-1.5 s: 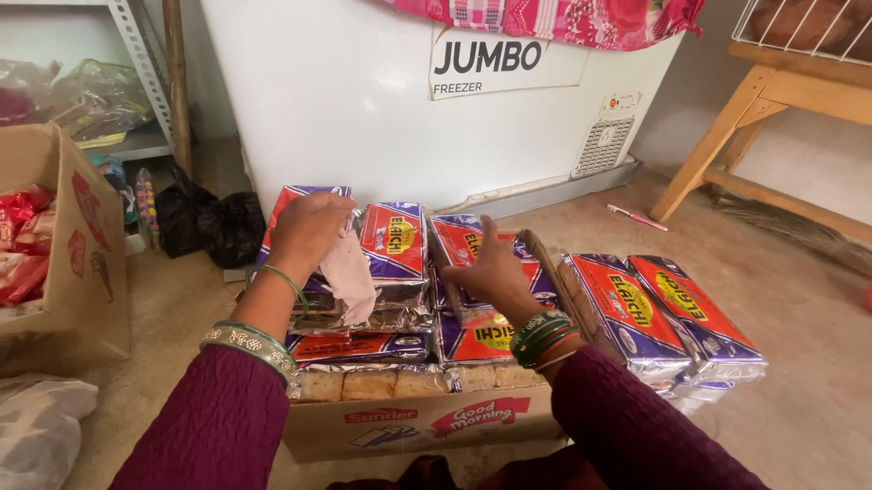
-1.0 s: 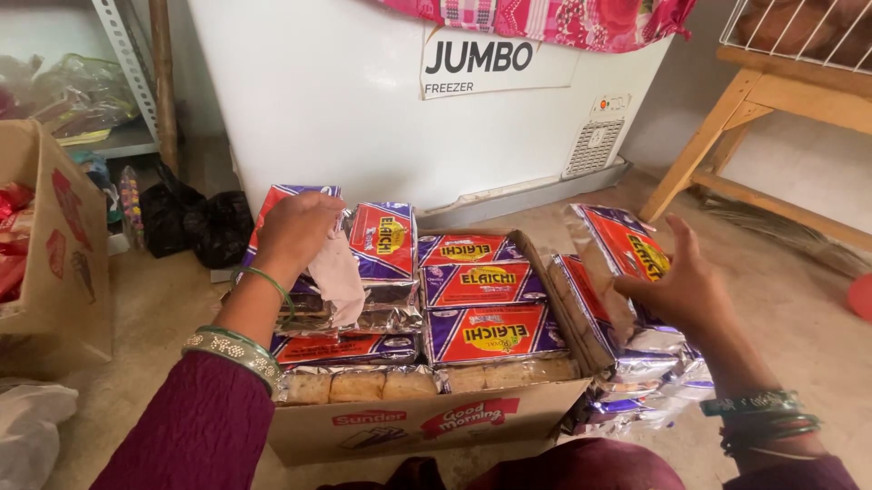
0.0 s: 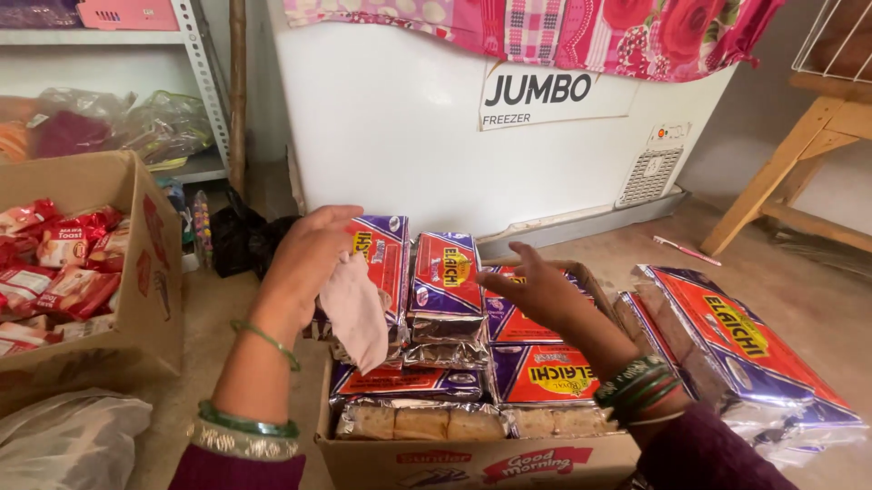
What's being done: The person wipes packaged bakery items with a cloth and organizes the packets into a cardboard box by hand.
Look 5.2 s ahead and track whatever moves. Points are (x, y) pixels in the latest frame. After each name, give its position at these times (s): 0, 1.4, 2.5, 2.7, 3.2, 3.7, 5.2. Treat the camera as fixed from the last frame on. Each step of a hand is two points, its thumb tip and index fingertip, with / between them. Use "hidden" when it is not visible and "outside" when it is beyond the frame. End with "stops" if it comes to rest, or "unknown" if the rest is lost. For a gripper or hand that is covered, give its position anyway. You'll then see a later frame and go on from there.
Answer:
pale pink cloth: (354, 310) (332, 346) (458, 303) (484, 271) (472, 297) stops
red and purple Elaichi toast packet: (447, 275) (823, 299) (728, 348) (728, 348) (728, 348) hidden hidden
red and purple Elaichi toast packet: (377, 261) (377, 261) (377, 261) (377, 261) (240, 255) (282, 394) (275, 422)
red and purple Elaichi toast packet: hidden hidden hidden hidden (359, 295) (359, 295) (218, 304)
left hand: (343, 247)/(360, 216) (317, 289)/(339, 245) (454, 214)/(453, 198) (424, 266)/(374, 218) (299, 277)/(235, 208) (316, 405)/(267, 363) (268, 322)/(193, 260)
right hand: (481, 280)/(517, 246) (846, 329)/outside (453, 298)/(441, 242) (485, 270)/(482, 248) (478, 315)/(484, 300) stops

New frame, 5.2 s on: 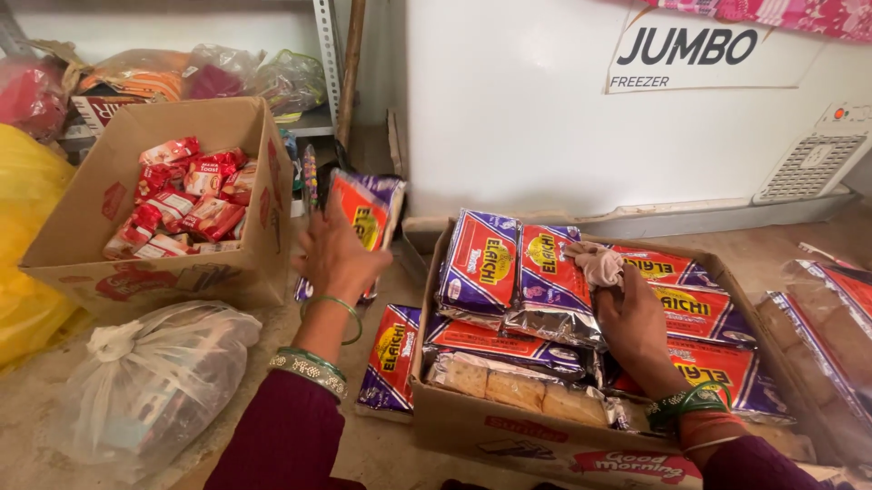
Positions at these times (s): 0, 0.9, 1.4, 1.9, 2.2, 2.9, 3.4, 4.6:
red and purple Elaichi toast packet: (357, 229) (347, 352) (347, 352) (347, 352) hidden hidden hidden hidden
red and purple Elaichi toast packet: (481, 265) (481, 265) (491, 255) (379, 242) (346, 324) (338, 345) stops
red and purple Elaichi toast packet: (552, 276) (552, 276) (552, 276) (552, 276) (552, 276) (552, 276) (560, 261) (399, 310)
left hand: (387, 260)/(328, 189) (419, 234)/(387, 206) (523, 276)/(465, 223) (402, 267)/(347, 203) (386, 327)/(329, 278) (487, 226)/(461, 190) (602, 304)/(538, 229) (413, 335)/(383, 296)

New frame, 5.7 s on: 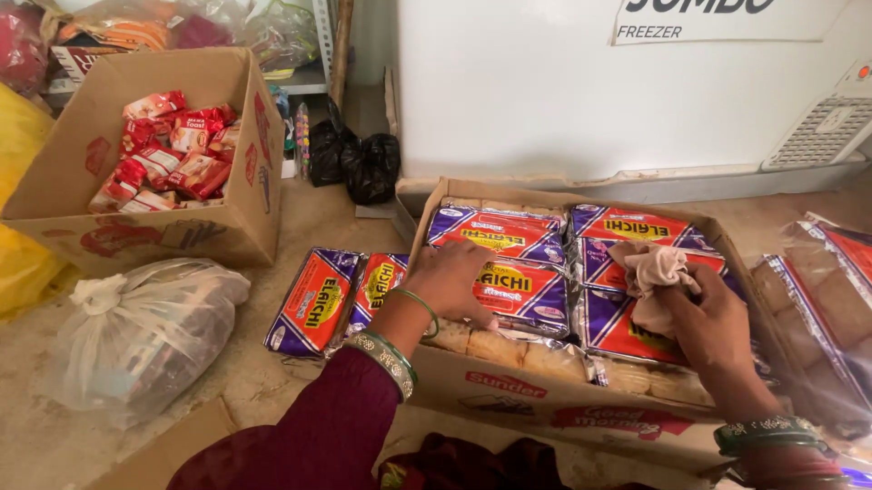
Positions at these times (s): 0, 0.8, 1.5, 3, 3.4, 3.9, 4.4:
pale pink cloth: (657, 276) (662, 286) (586, 286) (513, 315) stops
red and purple Elaichi toast packet: (501, 290) (494, 249) (306, 277) (277, 279) stops
red and purple Elaichi toast packet: (496, 234) (496, 234) (496, 234) (364, 248) (346, 268) (366, 298) (368, 301)
left hand: (490, 326)/(494, 255) (487, 298)/(471, 214) (357, 264)/(286, 260) (327, 200)/(376, 206) (347, 224)/(343, 205) (369, 269)/(364, 237) (377, 266)/(361, 244)
right hand: (664, 289)/(672, 273) (668, 296)/(673, 287) (597, 287)/(596, 279) (420, 207)/(403, 204) (392, 267)/(385, 261) (497, 258)/(491, 241) (538, 284)/(541, 240)

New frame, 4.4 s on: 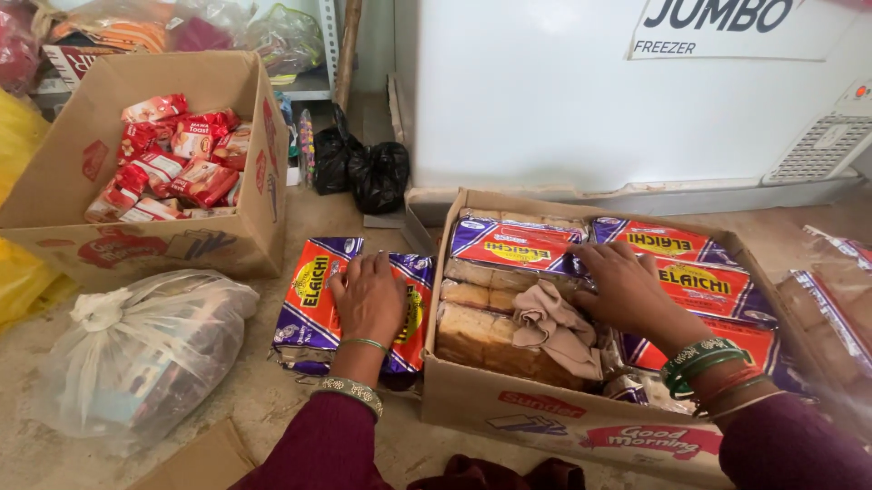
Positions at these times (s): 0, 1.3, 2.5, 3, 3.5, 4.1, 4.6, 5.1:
red and purple Elaichi toast packet: (518, 246) (402, 186) (399, 293) stops
red and purple Elaichi toast packet: (497, 340) (497, 340) (497, 340) (487, 322) (403, 185) (343, 221) (318, 289) (327, 286)
left hand: (401, 277)/(384, 253) (354, 196)/(356, 185) (401, 278)/(384, 240) (352, 231)/(339, 221) (300, 177)/(322, 176) (355, 251)/(313, 166) (312, 287)/(310, 252) (330, 263)/(304, 239)
right hand: (571, 294)/(572, 249) (425, 264)/(443, 185) (504, 363)/(526, 324) (516, 323)/(515, 311) (463, 220)/(465, 166) (390, 254)/(366, 221) (483, 267)/(476, 233) (502, 323)/(502, 283)

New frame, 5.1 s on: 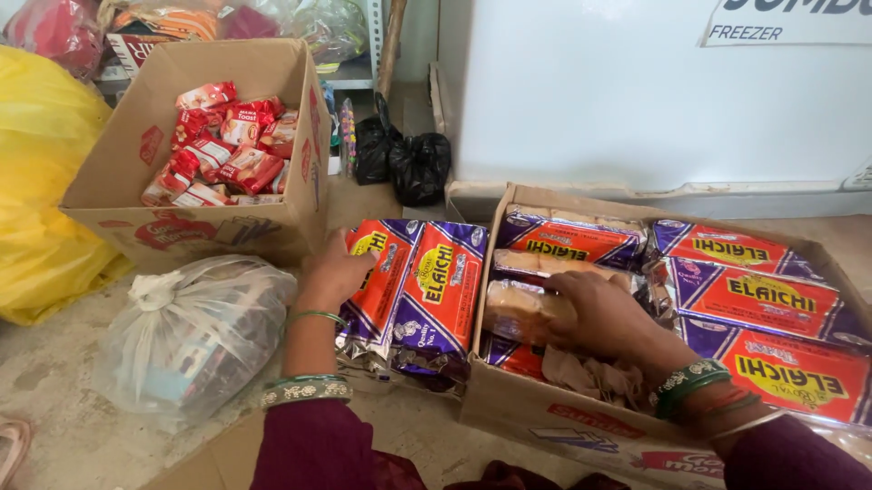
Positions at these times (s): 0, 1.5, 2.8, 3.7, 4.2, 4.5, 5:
red and purple Elaichi toast packet: (368, 276) (315, 296) (315, 296) (315, 296) hidden hidden hidden
red and purple Elaichi toast packet: (542, 312) (283, 285) stops
red and purple Elaichi toast packet: (779, 372) (779, 372) (869, 386) (605, 174) (363, 242) (374, 262) (352, 260)
red and purple Elaichi toast packet: (752, 298) (752, 298) (752, 298) (754, 296) (736, 291) (745, 251) (446, 233)
left hand: (373, 253)/(348, 227) (412, 270)/(379, 224) (742, 414)/(716, 320) (529, 203)/(455, 165) (350, 259)/(266, 254) (359, 286)/(298, 294) (323, 235)/(323, 227)
right hand: (549, 324)/(550, 281) (659, 438)/(646, 414) outside (718, 338)/(703, 259) (699, 340)/(722, 258) (705, 297)/(744, 203) (471, 262)/(391, 236)

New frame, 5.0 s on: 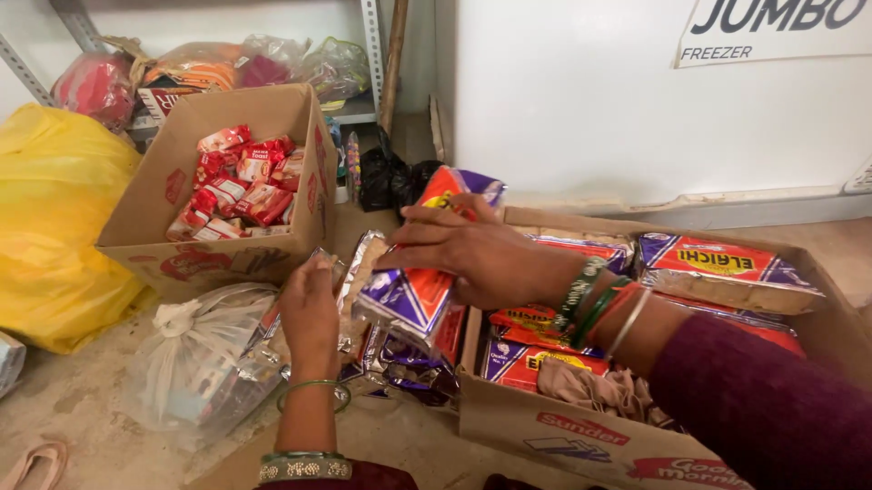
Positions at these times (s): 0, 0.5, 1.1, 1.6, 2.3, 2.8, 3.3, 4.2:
red and purple Elaichi toast packet: (429, 259) (390, 288) (393, 287) (375, 277) stops
red and purple Elaichi toast packet: (551, 302) (551, 302) (547, 261) (450, 257) (438, 267) (442, 276) (443, 274) hidden
red and purple Elaichi toast packet: (534, 366) (534, 366) (534, 366) (534, 366) (534, 366) (530, 372) (534, 324) (433, 278)
left hand: (323, 263)/(325, 256) (379, 266)/(379, 251) (379, 256)/(377, 248) (400, 220)/(398, 202) (471, 303)/(463, 245) (467, 291)/(453, 247) (441, 278)/(438, 233) (461, 254)/(432, 204)
right hand: (455, 284)/(378, 263) (474, 271)/(445, 239) (542, 283)/(540, 239) (484, 238)/(490, 226) (539, 394)/(528, 352) (531, 400)/(514, 344) (545, 351)/(539, 288) (510, 284)/(452, 232)

